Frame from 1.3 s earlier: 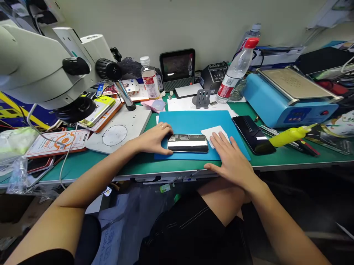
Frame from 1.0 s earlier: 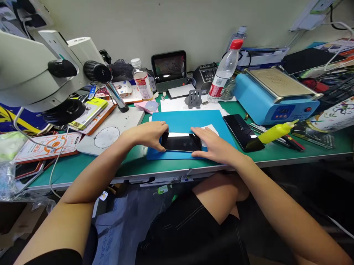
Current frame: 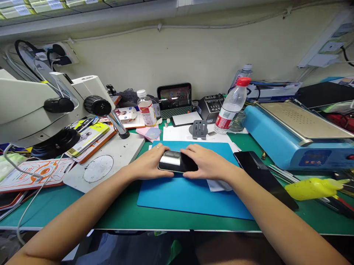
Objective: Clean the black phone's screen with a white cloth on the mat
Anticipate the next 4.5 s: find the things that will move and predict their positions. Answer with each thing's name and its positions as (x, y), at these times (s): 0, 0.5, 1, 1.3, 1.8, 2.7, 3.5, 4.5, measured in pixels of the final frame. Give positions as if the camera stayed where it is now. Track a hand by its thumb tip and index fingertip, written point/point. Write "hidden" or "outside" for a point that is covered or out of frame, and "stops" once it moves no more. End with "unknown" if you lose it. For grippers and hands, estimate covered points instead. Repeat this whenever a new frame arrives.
black phone with silver edge: (178, 162) (184, 146) (183, 149) (184, 147) (184, 148) (183, 151) (185, 153) (187, 157)
left hand: (174, 174)/(171, 153) (175, 135)/(181, 132) (170, 134)/(183, 137) (167, 139)/(184, 135) (183, 166)/(185, 128) (185, 169)/(185, 132) (190, 173)/(187, 134) (189, 181)/(189, 138)
right hand: (184, 175)/(180, 154) (190, 153)/(186, 136) (189, 158)/(183, 140) (184, 151)/(181, 132) (182, 157)/(180, 130) (186, 160)/(179, 131) (188, 162)/(179, 133) (191, 169)/(179, 134)

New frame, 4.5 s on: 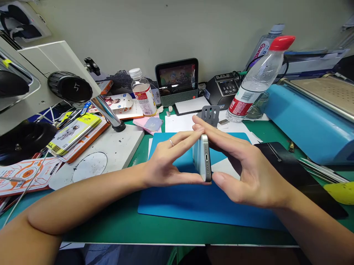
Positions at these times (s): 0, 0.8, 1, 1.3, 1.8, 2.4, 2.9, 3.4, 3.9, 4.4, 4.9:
black phone with silver edge: (203, 157) (203, 157) (203, 157) (203, 157) (203, 156) (202, 155) (201, 155) (199, 155) (195, 154) (191, 154) (188, 152)
clear glass screen protector: hidden hidden hidden hidden (211, 155) (211, 156) (210, 155) (208, 155) (202, 155) (202, 155) (206, 154)
left hand: (208, 190)/(211, 131) (207, 188)/(210, 131) (208, 188)/(209, 130) (208, 189)/(209, 131) (208, 187)/(209, 129) (207, 186)/(208, 129) (205, 185)/(205, 129) (204, 181)/(203, 131) (201, 180)/(199, 133) (199, 179)/(197, 132) (197, 175)/(197, 133)
right hand: (210, 174)/(192, 124) (209, 173)/(193, 123) (210, 173)/(194, 123) (211, 174)/(194, 123) (213, 173)/(195, 124) (213, 171)/(200, 119) (213, 171)/(200, 125) (213, 173)/(203, 135) (199, 184)/(197, 135) (202, 182)/(200, 135) (206, 178)/(204, 134)

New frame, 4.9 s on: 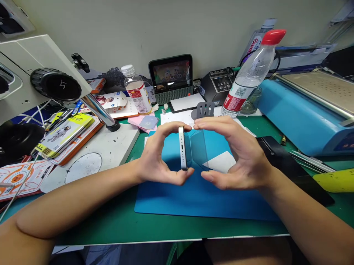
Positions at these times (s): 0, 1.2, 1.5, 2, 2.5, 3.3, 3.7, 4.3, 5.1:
black phone with silver edge: (183, 148) (196, 164) (194, 167) (191, 170) stops
white cloth: (221, 163) (221, 163) (221, 163) (222, 165) (225, 176) (230, 176) (231, 176) (232, 172) (232, 172)
clear glass screen protector: (199, 149) (207, 138) (201, 140) stops
yellow squeeze bottle: (336, 181) (336, 181) (336, 181) (336, 181) (336, 181) (336, 181) (336, 181) outside (185, 217)
left hand: (192, 170)/(190, 128) (175, 174)/(176, 150) (172, 182)/(170, 156) (172, 187)/(169, 158) (171, 188)/(168, 160) (170, 193)/(168, 162) (169, 194)/(168, 163) (171, 194)/(167, 164) (169, 194)/(169, 160)
right hand: (200, 173)/(197, 128) (223, 143)/(221, 112) (217, 154)/(216, 134) (235, 167)/(233, 168) (229, 184)/(227, 184) (227, 190)/(221, 186) (228, 189)/(220, 186) (333, 180)/outside (205, 198)/(205, 169)

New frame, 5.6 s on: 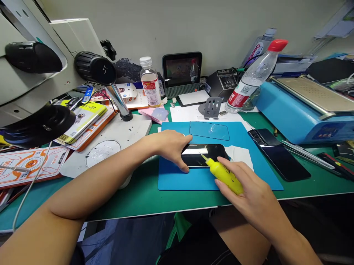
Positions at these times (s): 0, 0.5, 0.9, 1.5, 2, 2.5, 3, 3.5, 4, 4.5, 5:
white cloth: (240, 156) (240, 156) (240, 156) (240, 156) (240, 156) (240, 156) (240, 156) (240, 156) (240, 156) (241, 161) (228, 157)
yellow squeeze bottle: (226, 176) (229, 176) (232, 178) (235, 178) (238, 178) (228, 180) (231, 179) (314, 179) (346, 169) (343, 168) (343, 168)
right hand: (218, 178)/(216, 157) (221, 179)/(219, 159) (225, 179)/(223, 160) (227, 178)/(226, 162) (230, 179)/(230, 162) (221, 181)/(220, 164) (223, 180)/(224, 159) (299, 178)/(317, 167) (310, 161)/outside (237, 170)/(241, 159) (230, 159)/(225, 160)

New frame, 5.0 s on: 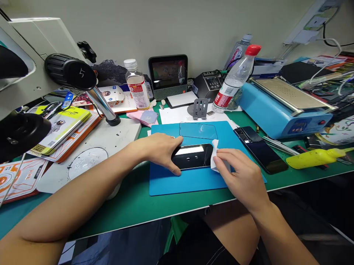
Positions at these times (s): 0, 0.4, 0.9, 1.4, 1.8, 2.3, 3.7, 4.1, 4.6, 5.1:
white cloth: (216, 156) (205, 154) (204, 153) (207, 155) (205, 156) (205, 156) (200, 150) (211, 156) (183, 148) (205, 151)
left hand: (183, 176)/(177, 150) (183, 176)/(177, 150) (183, 176)/(177, 150) (183, 175)/(177, 150) (183, 176)/(177, 150) (182, 175)/(176, 151) (182, 175)/(177, 151) (182, 175)/(178, 150) (184, 137)/(172, 147) (180, 136)/(170, 143)
right hand: (218, 158)/(214, 159) (205, 162)/(198, 161) (204, 166)/(197, 159) (199, 178)/(199, 157) (191, 190)/(195, 161) (186, 192)/(193, 159) (174, 181)/(187, 149) (195, 186)/(201, 158) (150, 185)/(172, 149) (182, 179)/(195, 151)

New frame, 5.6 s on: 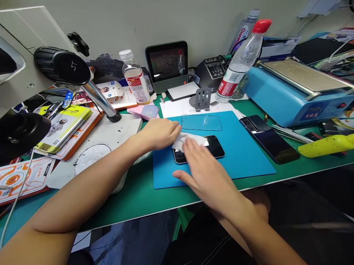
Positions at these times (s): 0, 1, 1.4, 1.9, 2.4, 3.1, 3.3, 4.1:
white cloth: (189, 142) (192, 155) (177, 147) (197, 141) (208, 144) (206, 143) (180, 152) (203, 154)
left hand: (179, 127)/(171, 136) (180, 125)/(172, 135) (179, 125)/(172, 134) (182, 126)/(173, 136) (183, 126)/(174, 136) (185, 120)/(178, 132) (188, 121)/(178, 132) (179, 117)/(186, 99)
right hand: (172, 173)/(183, 143) (187, 185)/(188, 151) (159, 185)/(168, 142) (171, 172)/(188, 137) (188, 173)/(199, 141) (175, 168)/(195, 138) (154, 191)/(171, 148) (185, 190)/(193, 150)

